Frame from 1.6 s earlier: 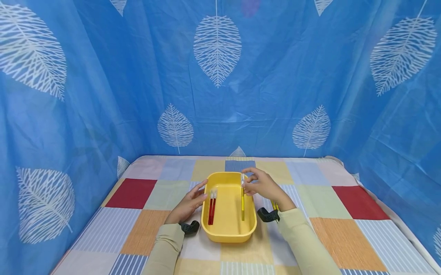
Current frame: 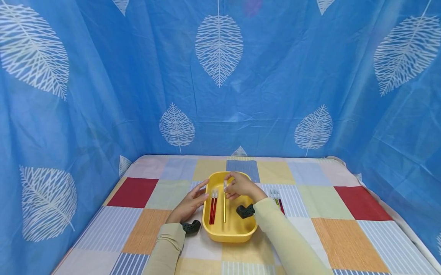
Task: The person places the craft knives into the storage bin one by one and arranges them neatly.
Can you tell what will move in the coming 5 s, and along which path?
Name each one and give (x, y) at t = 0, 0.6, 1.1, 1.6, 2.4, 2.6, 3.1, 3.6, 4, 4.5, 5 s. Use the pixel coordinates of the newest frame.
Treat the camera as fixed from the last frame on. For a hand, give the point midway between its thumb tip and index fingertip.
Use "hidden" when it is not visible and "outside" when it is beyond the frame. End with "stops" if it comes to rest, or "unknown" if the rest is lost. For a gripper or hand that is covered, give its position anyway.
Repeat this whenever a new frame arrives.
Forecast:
right hand: (225, 186) (222, 189) (221, 192) (221, 193) (222, 189) (222, 189) (225, 186) (235, 181) (249, 178) (265, 180) (275, 183)

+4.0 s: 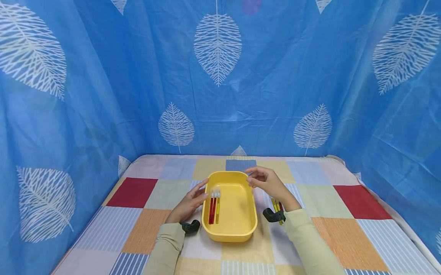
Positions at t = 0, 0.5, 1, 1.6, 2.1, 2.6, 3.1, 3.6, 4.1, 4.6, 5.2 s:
right hand: (248, 177) (264, 179) (274, 182) (279, 188) (280, 191) (279, 193) (279, 194) (280, 194) (280, 191) (279, 188) (277, 185)

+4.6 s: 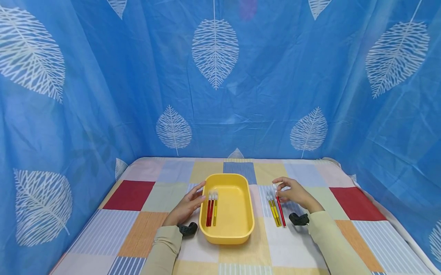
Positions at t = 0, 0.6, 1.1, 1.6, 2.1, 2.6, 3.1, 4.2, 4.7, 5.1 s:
red craft knife: (280, 207) (277, 204) (272, 203) (265, 203) (260, 202) (252, 200) (245, 200) (233, 201) (228, 202) (226, 202)
right hand: (276, 189) (274, 187) (269, 185) (263, 184) (258, 182) (252, 182) (245, 182) (233, 183) (228, 184) (225, 187)

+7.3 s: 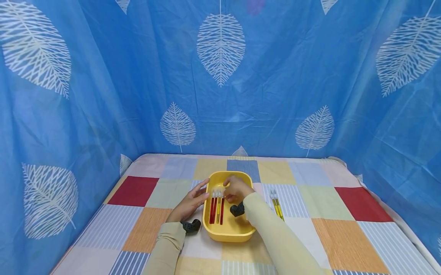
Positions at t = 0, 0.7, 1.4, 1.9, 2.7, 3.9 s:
right hand: (224, 192) (226, 185) (235, 179) (248, 178) (266, 181) (276, 191)

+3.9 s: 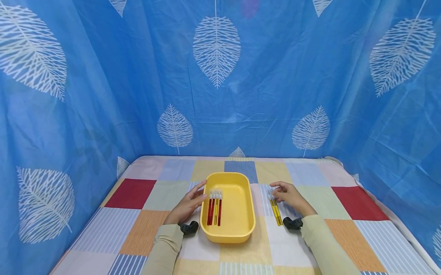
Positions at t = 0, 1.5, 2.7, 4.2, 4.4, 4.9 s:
yellow craft knife: (277, 208) (277, 208) (274, 205) (255, 200) (251, 200) (244, 199)
right hand: (273, 191) (273, 194) (272, 187) (254, 183) (252, 182) (245, 181)

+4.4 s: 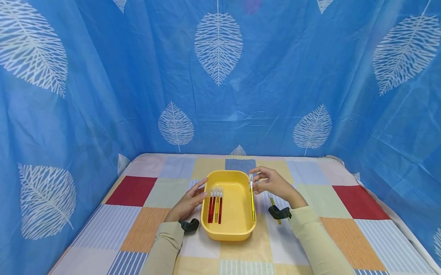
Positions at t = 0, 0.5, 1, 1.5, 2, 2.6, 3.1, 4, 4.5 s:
yellow craft knife: (252, 199) (245, 198) (239, 198) (235, 198) (232, 199) (227, 200) (225, 203) (224, 205) (224, 206)
right hand: (253, 180) (246, 180) (240, 179) (235, 180) (232, 182) (228, 184) (226, 188) (225, 193) (226, 189)

